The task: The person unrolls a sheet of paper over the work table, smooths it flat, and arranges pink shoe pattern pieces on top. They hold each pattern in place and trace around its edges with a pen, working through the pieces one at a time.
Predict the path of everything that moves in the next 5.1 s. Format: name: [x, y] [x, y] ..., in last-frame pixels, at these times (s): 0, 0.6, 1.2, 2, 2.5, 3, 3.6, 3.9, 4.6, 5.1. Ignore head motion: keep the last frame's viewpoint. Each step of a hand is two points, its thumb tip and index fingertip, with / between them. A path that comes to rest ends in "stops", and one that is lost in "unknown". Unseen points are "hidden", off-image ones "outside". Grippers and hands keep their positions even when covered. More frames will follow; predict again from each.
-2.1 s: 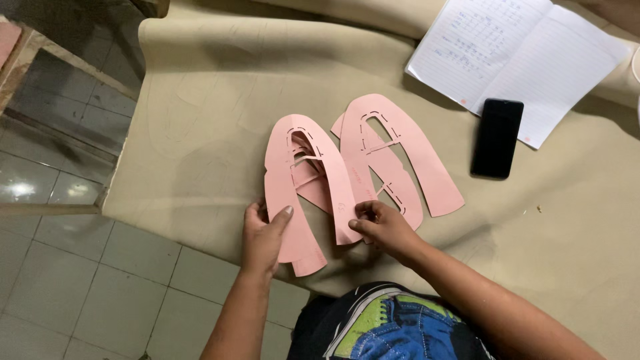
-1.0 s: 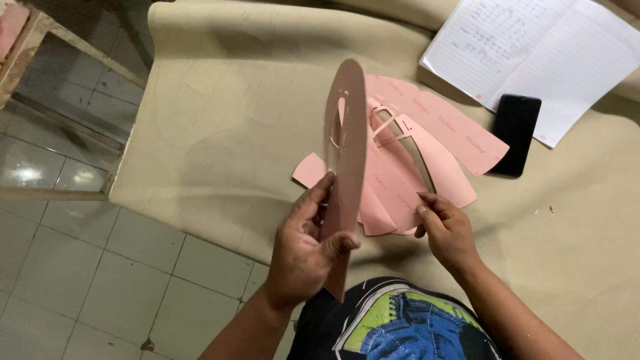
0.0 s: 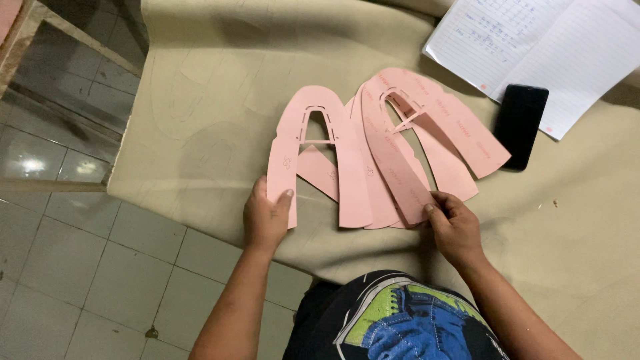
pink shoe pattern with red print: [410, 120] [296, 161] [252, 146] [264, 143] hidden hidden hidden hidden hidden hidden
plain pink shoe pattern: [318, 144] [277, 101] [218, 112] [247, 92] hidden hidden hidden hidden hidden hidden
pink shoe pattern marked 40: [425, 145] [425, 145] [393, 131] [291, 163] [316, 180] [324, 189] [179, 207] [150, 247] [228, 220] [57, 182]
pink U-shaped shoe pattern: [370, 190] [370, 190] [370, 190] [370, 190] [382, 170] [380, 173] [377, 186] [377, 186] [383, 171] [247, 134]
left hand: [291, 191]/[274, 179] [305, 206]/[303, 180] [209, 184]/[245, 165] [242, 200]/[276, 159] [304, 248]/[318, 205] [318, 262]/[324, 238] [221, 264]/[219, 233] [191, 314]/[189, 275] [248, 320]/[252, 284] [106, 239]/[104, 222]
right hand: [430, 207]/[433, 196] [373, 240]/[365, 226] [445, 188]/[474, 171] [382, 208]/[380, 205] [414, 204]/[447, 168] [415, 196]/[449, 165] [409, 199]/[433, 189] [402, 197]/[432, 182] [407, 190]/[438, 176] [296, 160]/[306, 154]

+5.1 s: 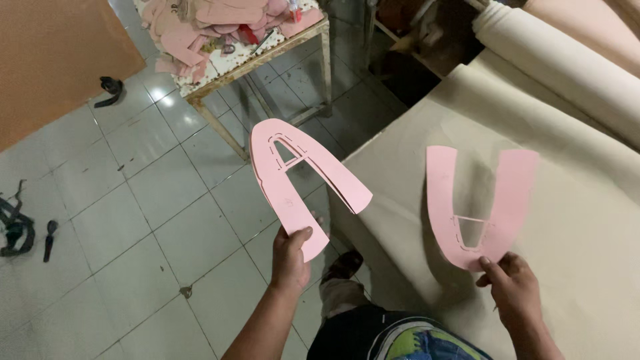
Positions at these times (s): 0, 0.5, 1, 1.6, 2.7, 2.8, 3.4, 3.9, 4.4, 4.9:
pink shoe pattern marked 40: [294, 163] [230, 117] hidden hidden hidden hidden hidden hidden hidden hidden
pink U-shaped shoe pattern: [471, 219] [442, 200] [431, 198] [515, 263] [569, 254] stops
left hand: [308, 231]/[307, 213] [234, 146]/[230, 138] [167, 23]/[168, 31] [374, 240]/[397, 217] [578, 359]/[586, 310] [593, 359]/[600, 308] outside outside outside outside
right hand: [485, 261]/[489, 259] [461, 224]/[474, 229] [448, 221]/[459, 228] [517, 314]/[531, 318] outside outside outside outside outside outside

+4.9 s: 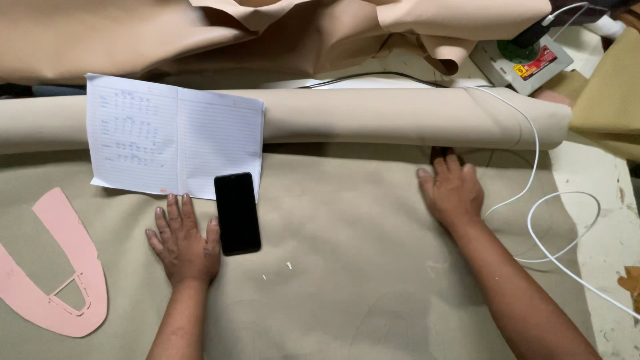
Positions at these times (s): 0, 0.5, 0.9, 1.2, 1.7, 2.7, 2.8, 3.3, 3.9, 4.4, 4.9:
pink U-shaped shoe pattern: [62, 285] [62, 285] [62, 285] [62, 285] [62, 285] [62, 285] [62, 285] [62, 285] [62, 285] [62, 285] [88, 265]
pink U-shaped shoe pattern with red print: hidden hidden [462, 136] [462, 136] [436, 141] [331, 228] [333, 228] [267, 266] [38, 314] [6, 313] outside
partly unrolled beige sheet: [295, 225] [306, 216] [313, 238] [242, 211] stops
left hand: [213, 221]/[183, 197] [294, 216]/[276, 187] [291, 212]/[243, 188] [297, 212]/[249, 184] [319, 217]/[292, 177] [219, 327]/[193, 312] [220, 340]/[188, 321] [221, 357]/[177, 336] outside outside outside
right hand: [417, 175]/[432, 162] [420, 103]/[439, 92] [426, 199]/[452, 182] [445, 169]/[469, 152] [452, 165]/[483, 142] [361, 236]/[367, 217] [361, 238]/[375, 214] [313, 268]/[316, 252] [171, 272]/[173, 247] [152, 207]/[175, 177] [127, 273]/[164, 240]

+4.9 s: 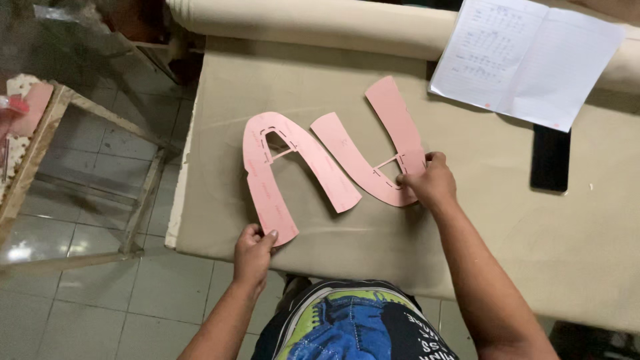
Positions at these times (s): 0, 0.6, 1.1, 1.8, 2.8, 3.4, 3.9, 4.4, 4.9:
pink U-shaped shoe pattern: [386, 162] [484, 126] stops
pink U-shaped shoe pattern with red print: [284, 154] [346, 156] [391, 205] [364, 189] [359, 184] [334, 174] [359, 186] stops
left hand: [275, 230]/[272, 225] [302, 225]/[304, 218] [307, 163]/[309, 146] [329, 210]/[328, 176] [327, 207]/[327, 175] [325, 202]/[328, 200] [328, 220]/[319, 182] [331, 229]/[322, 180] [333, 229]/[325, 192]
right hand: [400, 179]/[430, 159] [430, 190]/[431, 184] [432, 189]/[427, 185] [401, 195]/[407, 193] [398, 185]/[403, 190] [390, 171]/[388, 174] [402, 171]/[409, 172] stops

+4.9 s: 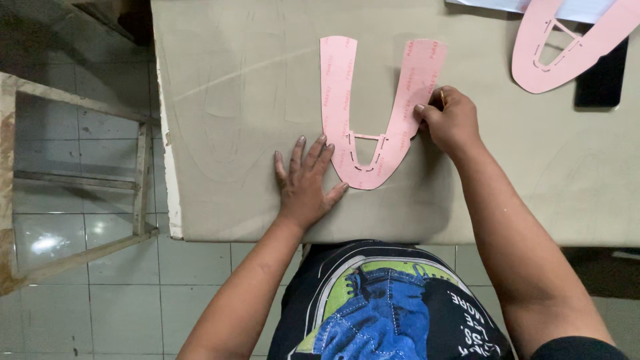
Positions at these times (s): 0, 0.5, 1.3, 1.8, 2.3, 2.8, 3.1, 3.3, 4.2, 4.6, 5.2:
thin pen: [442, 97] [445, 99] [437, 105] [452, 85] [461, 75] [462, 73] [453, 77] stops
left hand: [345, 187]/[330, 146] [359, 193]/[332, 149] [355, 199]/[334, 157] [353, 201]/[333, 161] [357, 201]/[335, 159] [354, 199]/[327, 156] [352, 197]/[323, 156] [349, 197]/[326, 157] [350, 195]/[328, 162] [351, 196]/[327, 160] [349, 194]/[318, 158]
right hand: [420, 107]/[426, 105] [421, 112]/[427, 113] [415, 123]/[426, 128] [423, 100]/[444, 92] [436, 90]/[447, 68] [434, 91]/[443, 66] [431, 91]/[438, 65] [434, 87]/[435, 61] [431, 96]/[437, 60] stops

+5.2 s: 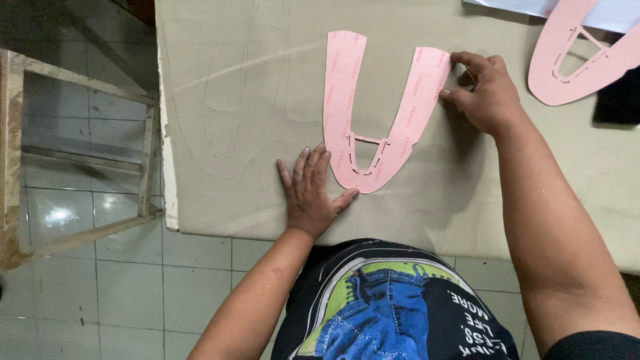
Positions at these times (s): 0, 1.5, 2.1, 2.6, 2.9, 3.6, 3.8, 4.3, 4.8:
pink U-shaped shoe pattern with red print: [368, 139] [366, 140] [367, 139] [374, 137] [376, 139] [377, 138] [376, 137] [385, 139] [389, 145]
thin pen: [470, 75] [468, 77] [469, 76] [473, 77] [476, 77] [482, 78] [482, 78] [386, 92] [497, 57]
left hand: [356, 192]/[326, 155] [353, 193]/[327, 156] [352, 185]/[340, 159] [359, 190]/[349, 154] [360, 192]/[350, 155] [335, 176]/[332, 146] [360, 189]/[348, 151] [369, 144]/[352, 127] [361, 187]/[353, 145]
right hand: [445, 96]/[454, 58] [443, 98]/[453, 59] [442, 97]/[455, 59] [450, 92]/[464, 55] [453, 94]/[468, 56] [455, 95]/[468, 58] [453, 96]/[468, 59] [382, 79]/[385, 79] [480, 70]/[488, 61]

